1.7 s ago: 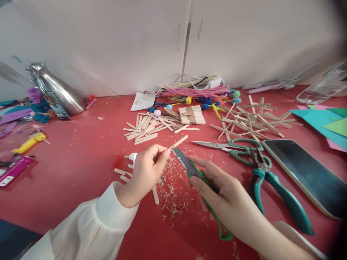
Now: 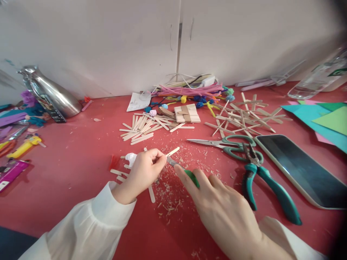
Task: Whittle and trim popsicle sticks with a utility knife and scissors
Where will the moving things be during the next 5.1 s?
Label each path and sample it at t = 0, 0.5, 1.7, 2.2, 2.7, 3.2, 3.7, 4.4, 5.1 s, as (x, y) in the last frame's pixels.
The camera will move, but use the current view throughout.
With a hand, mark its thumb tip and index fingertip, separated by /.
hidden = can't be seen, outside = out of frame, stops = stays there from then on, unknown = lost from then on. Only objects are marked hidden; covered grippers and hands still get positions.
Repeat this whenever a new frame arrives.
green utility knife: (192, 178) (194, 178) (199, 180) (198, 174) (199, 176) (206, 191) (208, 169) (205, 173) (198, 173)
wooden popsicle stick: (170, 153) (171, 151) (168, 154) (169, 148) (170, 149) (173, 146) (180, 160) (178, 171) (172, 145)
left hand: (166, 157)/(163, 166) (165, 155)/(164, 164) (161, 153)/(159, 162) (160, 150)/(159, 160) (161, 151)/(161, 161) (163, 151)/(163, 160) (171, 158)/(168, 168) (175, 162)/(163, 180) (167, 154)/(166, 166)
right hand: (209, 193)/(178, 167) (207, 191)/(178, 166) (195, 177)/(177, 160) (195, 176)/(178, 154) (193, 178)/(179, 155) (188, 174)/(178, 159) (192, 157)/(201, 166) (187, 165)/(194, 172) (190, 169)/(186, 162)

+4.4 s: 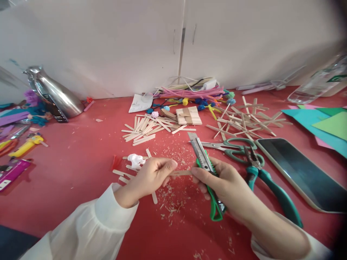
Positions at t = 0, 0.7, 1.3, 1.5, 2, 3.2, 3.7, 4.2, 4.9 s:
green utility knife: (208, 175) (201, 174) (202, 188) (205, 192) (209, 172) (198, 176) (209, 171) (204, 182) (202, 193)
wooden popsicle stick: (181, 173) (175, 146) (177, 146) (178, 147) (169, 140) (169, 165) (183, 165) (171, 150) (176, 147)
left hand: (178, 163)/(166, 181) (170, 155)/(169, 167) (169, 157)/(170, 165) (169, 157)/(171, 159) (166, 151)/(167, 154) (183, 171)/(177, 175) (173, 163)/(170, 175) (167, 153)/(165, 165) (168, 156)/(169, 161)
right hand: (191, 167)/(197, 174) (193, 170)/(189, 164) (187, 175)/(185, 173) (187, 174)/(187, 175) (195, 166)/(201, 171) (182, 176)/(185, 168) (194, 166)/(198, 161) (196, 169)/(194, 147) (189, 178)/(184, 157)

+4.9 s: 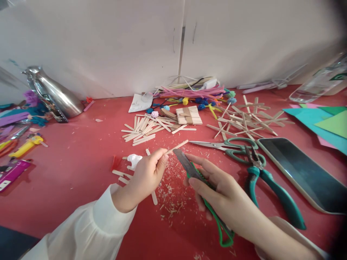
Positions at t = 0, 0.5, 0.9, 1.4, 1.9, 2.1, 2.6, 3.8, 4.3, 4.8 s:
green utility knife: (203, 194) (207, 199) (204, 195) (205, 196) (206, 197) (206, 197) (216, 182) (203, 177) (206, 174) (206, 174)
wooden popsicle stick: (176, 147) (176, 148) (174, 147) (176, 148) (178, 149) (170, 142) (184, 165) (180, 166) (188, 166) (189, 167)
left hand: (168, 156)/(169, 162) (168, 156)/(168, 163) (168, 155)/(165, 167) (169, 156)/(168, 165) (167, 157)/(169, 153) (161, 149)/(164, 149) (175, 164)/(179, 168) (179, 173)/(177, 184) (186, 182)/(193, 172) (186, 185)/(189, 185)
right hand: (189, 178)/(184, 157) (188, 175)/(184, 157) (188, 178)/(185, 156) (189, 178)/(184, 157) (188, 179)/(185, 158) (189, 176)/(184, 159) (198, 161)/(201, 167) (188, 175)/(193, 174) (190, 173)/(194, 169) (192, 173)/(195, 170)

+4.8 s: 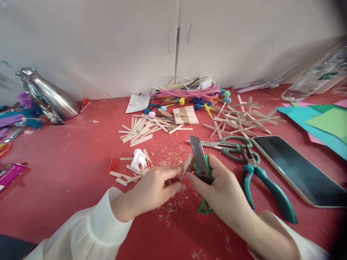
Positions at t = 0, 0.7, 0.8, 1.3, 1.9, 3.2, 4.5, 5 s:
green utility knife: (202, 173) (205, 171) (204, 173) (205, 172) (210, 170) (200, 195) (201, 199) (202, 201)
wooden popsicle stick: (185, 167) (187, 169) (182, 164) (186, 169) (185, 164) (176, 150) stops
left hand: (183, 184)/(186, 184) (184, 185)/(186, 189) (183, 180)/(184, 185) (181, 178)/(173, 191) (178, 170)/(173, 185) (164, 158)/(168, 156) stops
right hand: (189, 173)/(191, 169) (192, 172)/(195, 169) (190, 169)/(193, 169) (186, 168)/(189, 165) (190, 162)/(194, 160) (183, 181)/(178, 168) (182, 182)/(181, 179) (181, 181)/(174, 167)

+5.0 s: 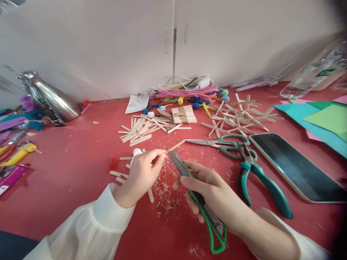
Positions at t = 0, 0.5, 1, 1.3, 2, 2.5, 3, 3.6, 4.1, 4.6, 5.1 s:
green utility knife: (198, 198) (208, 170) (205, 167) (193, 180) (192, 191) (192, 187) (194, 180) (193, 180) (195, 181) (198, 194) (202, 197)
wooden popsicle stick: (173, 148) (180, 162) (178, 159) (167, 145) (170, 148) (171, 151) (171, 151) (170, 150) (171, 151) (171, 149) (174, 152)
left hand: (164, 155)/(166, 155) (171, 165)/(176, 163) (172, 168)/(172, 174) (166, 159)/(166, 161) (167, 159)/(165, 165) (166, 162)/(163, 170) (164, 160)/(162, 166) stops
right hand: (178, 178)/(172, 166) (192, 154)/(197, 158) (192, 159)/(197, 160) (183, 175)/(179, 157) (181, 181)/(176, 159) (184, 186)/(175, 163) (190, 182)/(176, 161) (190, 183)/(174, 159) (188, 179)/(177, 158) (183, 181)/(176, 162) (184, 182)/(176, 163)

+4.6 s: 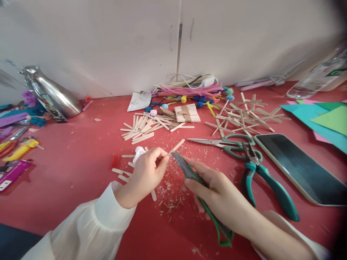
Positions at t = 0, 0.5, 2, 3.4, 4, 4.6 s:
green utility knife: (202, 194) (206, 197) (206, 177) (208, 174) (209, 174) (205, 173)
wooden popsicle stick: (175, 148) (177, 151) (184, 164) (185, 166) (186, 167) (180, 175)
left hand: (167, 157)/(166, 163) (166, 157)/(166, 164) (182, 169)/(176, 173) (184, 178)/(179, 176) (182, 170)/(177, 174) (182, 171)/(176, 179)
right hand: (186, 180)/(179, 161) (187, 181)/(178, 162) (188, 158)/(195, 169) (189, 159)/(196, 163) (191, 160)/(196, 165) (190, 168)/(193, 165)

